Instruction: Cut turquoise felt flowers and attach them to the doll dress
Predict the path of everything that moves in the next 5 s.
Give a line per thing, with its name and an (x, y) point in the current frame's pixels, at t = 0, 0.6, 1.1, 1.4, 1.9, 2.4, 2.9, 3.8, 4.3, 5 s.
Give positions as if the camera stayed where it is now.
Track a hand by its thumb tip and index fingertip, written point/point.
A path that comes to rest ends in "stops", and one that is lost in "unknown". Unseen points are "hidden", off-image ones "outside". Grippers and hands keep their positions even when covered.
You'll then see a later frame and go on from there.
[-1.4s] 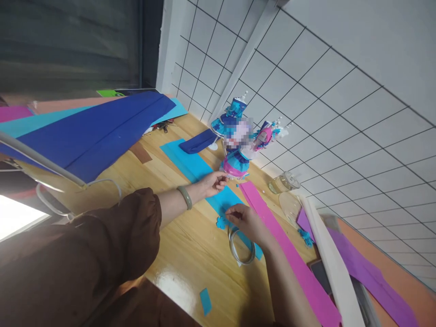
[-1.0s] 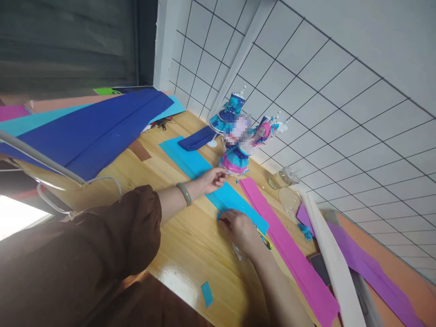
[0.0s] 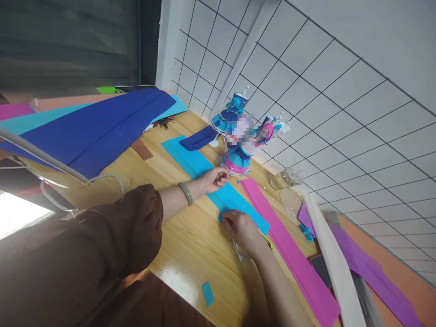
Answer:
small turquoise felt flower: (221, 217) (222, 218) (223, 218) (223, 218) (223, 215) (223, 215) (224, 216) (233, 211) (234, 203) (230, 202)
left hand: (228, 172)/(227, 172) (228, 172)/(227, 172) (228, 172)/(227, 172) (228, 172)/(227, 172) (228, 172)/(227, 172) (232, 182)/(225, 185) (219, 218)/(216, 218) (225, 219)/(231, 210) (224, 215)/(227, 209) (225, 214)/(234, 200)
right hand: (226, 220)/(223, 226) (227, 218)/(223, 222) (224, 214)/(221, 216) (225, 213)/(224, 217) (231, 213)/(227, 216) (231, 216)/(227, 217) (230, 216)/(226, 217) (243, 211)/(240, 212) (240, 205)/(239, 209) (234, 205)/(234, 209)

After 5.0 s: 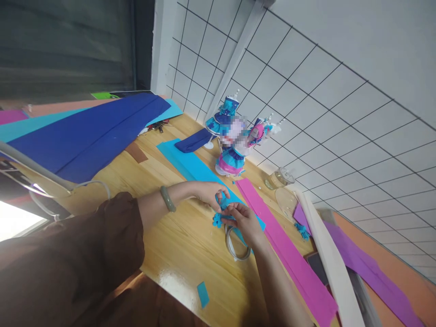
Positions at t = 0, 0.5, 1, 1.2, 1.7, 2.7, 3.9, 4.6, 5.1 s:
small turquoise felt flower: (225, 202) (226, 192) (230, 183) (226, 177) (225, 171) (225, 171) (226, 170) hidden hidden
left hand: (220, 214)/(229, 200) (224, 196)/(222, 195) (223, 177)/(225, 176) (221, 171)/(224, 171) (221, 170)/(224, 170) (222, 170)/(224, 170) (221, 170)/(224, 171) (219, 172)/(222, 170) (220, 173)/(223, 172)
right hand: (229, 205)/(228, 209) (232, 195)/(229, 194) (230, 184)/(232, 179) (229, 178)/(229, 176) (227, 172)/(228, 171) (229, 170)/(232, 171) (239, 181)/(239, 172) (268, 122)/(266, 118) (272, 123)/(269, 126)

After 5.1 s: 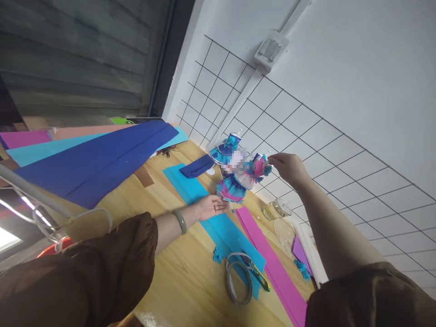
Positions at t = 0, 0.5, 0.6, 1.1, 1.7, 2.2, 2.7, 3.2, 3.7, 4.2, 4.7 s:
right hand: (271, 161)/(268, 162) (270, 161)/(268, 164) (271, 161)/(268, 164) (269, 160)/(267, 163) (251, 197)/(248, 198) (231, 200)/(228, 208) (230, 207)/(229, 199) (226, 210)/(225, 198) (230, 207)/(231, 196) (227, 211)/(227, 199) (226, 210)/(226, 198)

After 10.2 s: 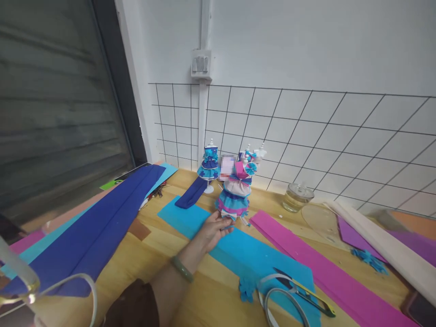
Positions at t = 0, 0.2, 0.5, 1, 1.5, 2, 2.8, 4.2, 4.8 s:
small turquoise felt flower: (247, 289) (247, 289) (247, 289) (247, 289) (247, 289) (247, 289) (248, 290) (244, 270) (245, 268)
left hand: (232, 221)/(229, 213) (231, 221)/(230, 212) (229, 218)/(229, 212) (227, 211)/(225, 211) (230, 216)/(228, 215) (246, 284)/(244, 271) (246, 285)/(245, 283) (245, 259)/(241, 260) (247, 252)/(240, 265)

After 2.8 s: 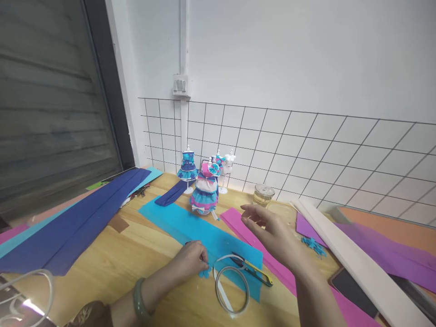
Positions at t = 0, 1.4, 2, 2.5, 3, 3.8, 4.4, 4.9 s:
small turquoise felt flower: (205, 270) (203, 253) (203, 250) (204, 253) hidden hidden hidden hidden
roll of white double-sided tape: (232, 289) (232, 289) (232, 289) (227, 288) (216, 293) (218, 289) (222, 286) (223, 285)
left hand: (205, 267)/(206, 266) (206, 245)/(205, 248) (207, 238)/(202, 250) (212, 238)/(212, 248) (210, 238)/(217, 261) (213, 256)/(211, 258) (213, 265)/(219, 257) (213, 264)/(219, 257)
right hand: (247, 218)/(241, 209) (240, 227)/(245, 240) (242, 257)/(244, 261) (225, 256)/(222, 254) (214, 255)/(207, 259) (214, 283)/(206, 284) (234, 254)/(234, 265) (232, 254)/(229, 263)

